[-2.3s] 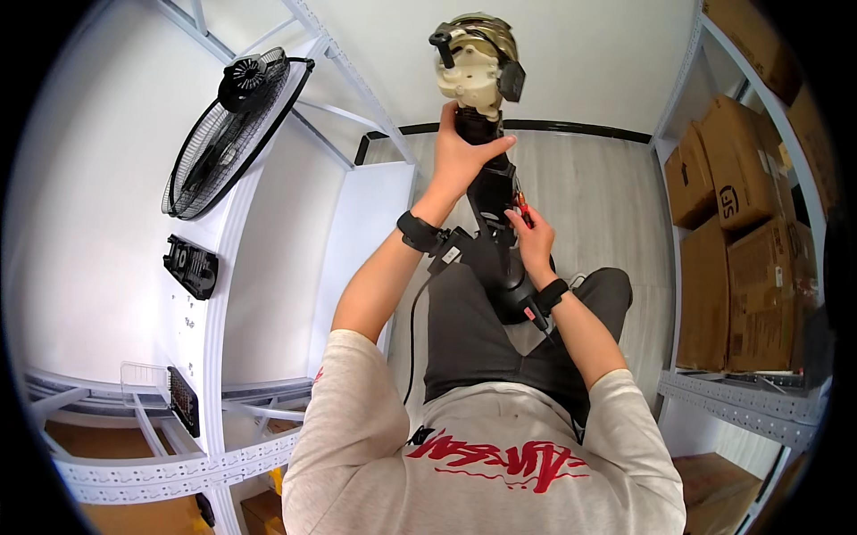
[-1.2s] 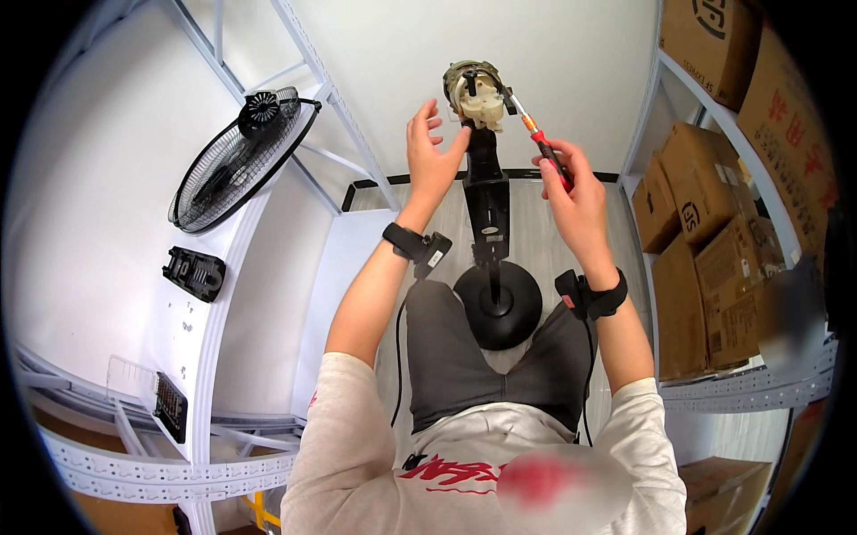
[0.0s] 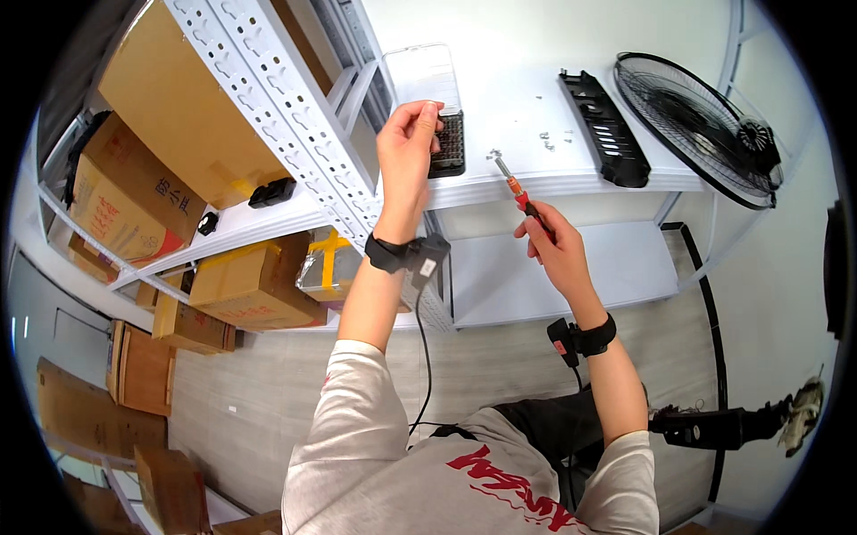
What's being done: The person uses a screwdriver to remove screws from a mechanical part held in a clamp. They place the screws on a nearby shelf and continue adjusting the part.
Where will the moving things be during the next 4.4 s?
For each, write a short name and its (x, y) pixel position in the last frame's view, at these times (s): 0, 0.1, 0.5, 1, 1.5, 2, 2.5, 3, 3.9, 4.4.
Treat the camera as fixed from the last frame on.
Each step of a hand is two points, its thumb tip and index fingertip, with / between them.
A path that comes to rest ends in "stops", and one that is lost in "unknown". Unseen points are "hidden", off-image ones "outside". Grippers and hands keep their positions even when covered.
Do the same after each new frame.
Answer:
red and black screwdriver: (522, 198) (519, 198) (532, 197) (539, 200) (537, 201) (524, 192) (534, 198) (635, 222) (750, 483) (757, 485)
metal screwdriver bit: hidden hidden hidden hidden hidden hidden hidden (610, 156) (788, 443) hidden
left hand: (430, 106)/(440, 108) (425, 111)/(425, 110) (439, 132)/(435, 129) (436, 134)/(433, 133) (441, 139)/(436, 136) (445, 140)/(444, 136) (452, 125)/(450, 122) (597, 143)/(604, 147) (789, 368)/(795, 356) (751, 419)/(764, 393)
right hand: (527, 220)/(520, 206) (523, 218)/(515, 206) (536, 217)/(528, 205) (545, 220)/(536, 206) (541, 221)/(534, 207) (530, 212)/(523, 200) (539, 217)/(533, 204) (630, 241)/(634, 220) (737, 491)/(751, 485) (742, 498)/(752, 492)

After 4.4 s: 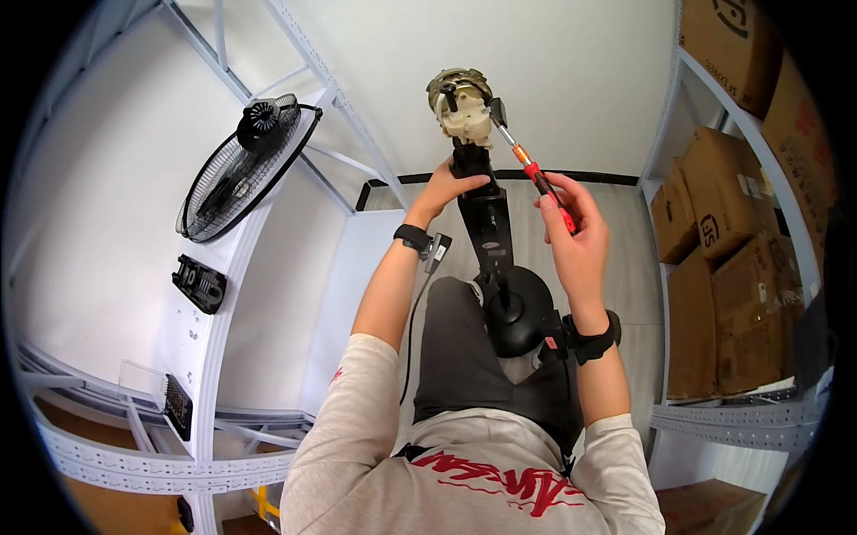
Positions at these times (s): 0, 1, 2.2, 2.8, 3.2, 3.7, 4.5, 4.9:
red and black screwdriver: (536, 175) (550, 101) (503, 63) (508, 65) (508, 62) (511, 64) (481, 72) (486, 61)
black pedestal fan stand with exposed motor: (485, 211) (482, 222) (473, 225) stops
metal screwdriver bit: (497, 123) (487, 122) (484, 122) (486, 123) (491, 120) (486, 122) (469, 128) (476, 126)
left hand: (487, 178)/(475, 154) (489, 183)/(420, 134) (506, 144)/(449, 91) stops
right hand: (544, 200)/(547, 179) (571, 72)/(563, 83) (482, 14)/(497, 45) (485, 13)/(501, 44) (483, 18)/(509, 48) (494, 9)/(510, 42) (456, 31)/(469, 1) outside

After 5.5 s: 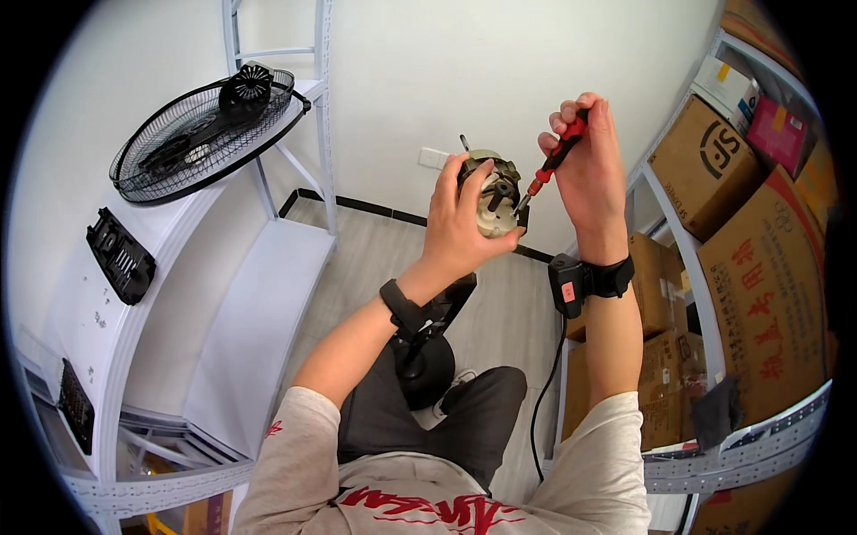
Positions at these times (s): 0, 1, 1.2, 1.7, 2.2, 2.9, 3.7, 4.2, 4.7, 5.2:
black pedestal fan stand with exposed motor: (455, 292) (456, 293) (453, 291) (456, 292) (457, 292) (457, 292) (454, 297) (456, 295) (472, 293) (487, 288)
right hand: (612, 104)/(578, 99) (575, 88)/(560, 78) (558, 99)/(559, 84) (565, 112)/(570, 86) (558, 117)/(565, 88) (549, 131)/(564, 89) (554, 136)/(573, 93) (547, 139)/(573, 94) (547, 136)/(580, 99) (559, 140)/(589, 104)

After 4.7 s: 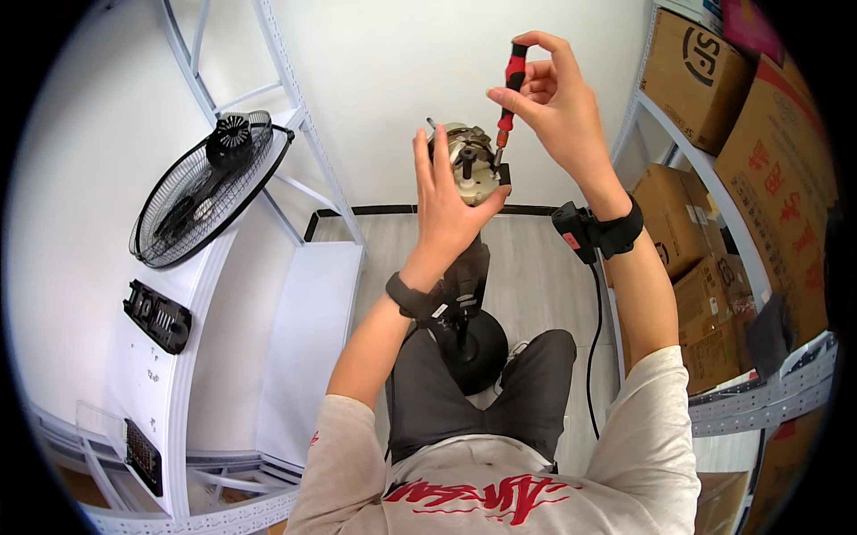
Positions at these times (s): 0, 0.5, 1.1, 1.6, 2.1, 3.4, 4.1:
red and black screwdriver: (510, 99) (515, 98) (515, 92) (514, 92) (509, 91) (526, 78) (409, 199)
black pedestal fan stand with exposed motor: (469, 265) (479, 256) (486, 261) (486, 261) (484, 264) (488, 262) (429, 306)
metal screwdriver bit: (495, 169) (501, 166) (506, 161) (505, 163) (507, 164) (506, 148) (364, 240)
left hand: (502, 189)/(446, 128) (487, 173)/(492, 132) (491, 167)/(494, 139) (489, 168)/(495, 139) (492, 170)/(492, 140) (497, 159)/(492, 126) (333, 227)/(327, 214)
right hand: (496, 92)/(516, 45) (508, 92)/(525, 46) (505, 89)/(521, 47) (509, 89)/(520, 40) (494, 93)/(507, 42) (523, 73)/(544, 26) (411, 201)/(437, 155)

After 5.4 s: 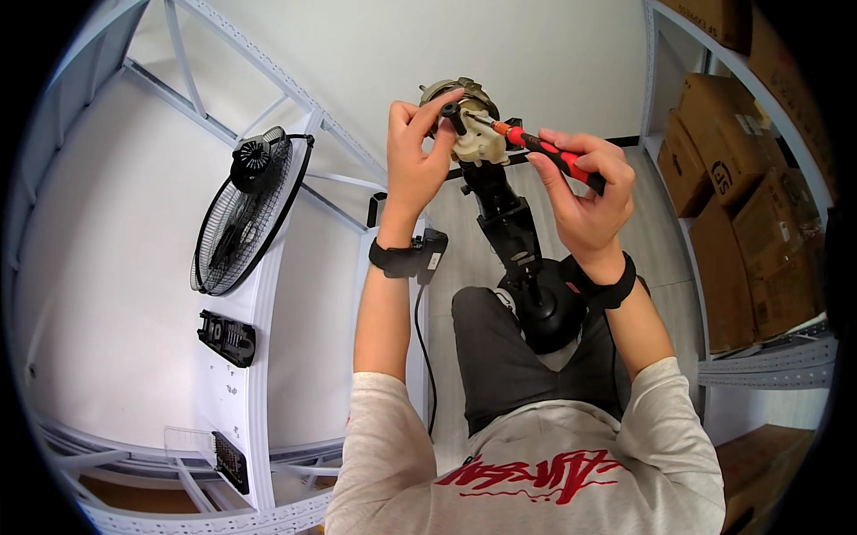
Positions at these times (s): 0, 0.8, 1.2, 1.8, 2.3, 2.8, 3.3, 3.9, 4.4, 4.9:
right hand: (528, 156)/(577, 157) (555, 171)/(559, 149) (542, 169)/(556, 146) (552, 162)/(558, 137) (539, 162)/(554, 139) (545, 166)/(552, 140) (548, 159)/(545, 137) (545, 159)/(562, 134) (559, 168)/(563, 144) (558, 161)/(565, 135)

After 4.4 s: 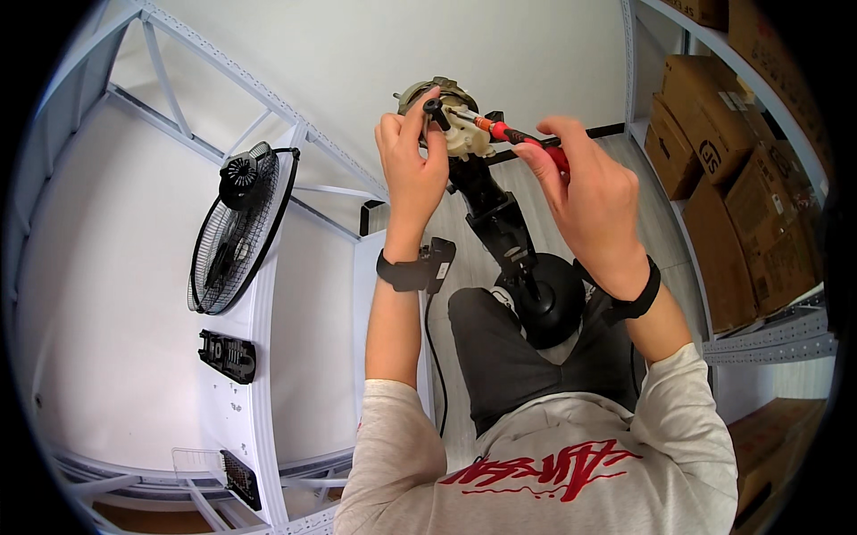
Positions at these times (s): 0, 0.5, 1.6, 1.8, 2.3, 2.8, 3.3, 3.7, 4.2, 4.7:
red and black screwdriver: (516, 136) (517, 133) (524, 133) (534, 136) (552, 135) (560, 147) (564, 156) (576, 164) (561, 152) (557, 153)
black pedestal fan stand with exposed motor: (497, 219) (497, 221) (498, 220) (500, 218) (506, 216) (514, 219) (523, 216) (533, 216) (539, 211) (540, 213)
metal screwdriver bit: (455, 114) (456, 113) (461, 112) (470, 114) (486, 111) (497, 121) (505, 132) (517, 125) stops
left hand: (434, 131)/(440, 93) (435, 132)/(441, 94) (422, 126)/(409, 101) (417, 115)/(422, 98) (425, 127)/(455, 105) (431, 124)/(440, 112) (431, 125)/(439, 113) (420, 128)/(426, 116) (431, 124)/(423, 113) (396, 98)/(395, 98)
right hand: (542, 159)/(544, 134) (541, 152)/(545, 126) (556, 155)/(548, 140) (560, 155)/(558, 143) (576, 154)/(580, 141) (584, 165)/(588, 153) (587, 173)/(592, 168) (596, 192)/(607, 187) (579, 177)/(586, 169) (577, 179)/(584, 170)

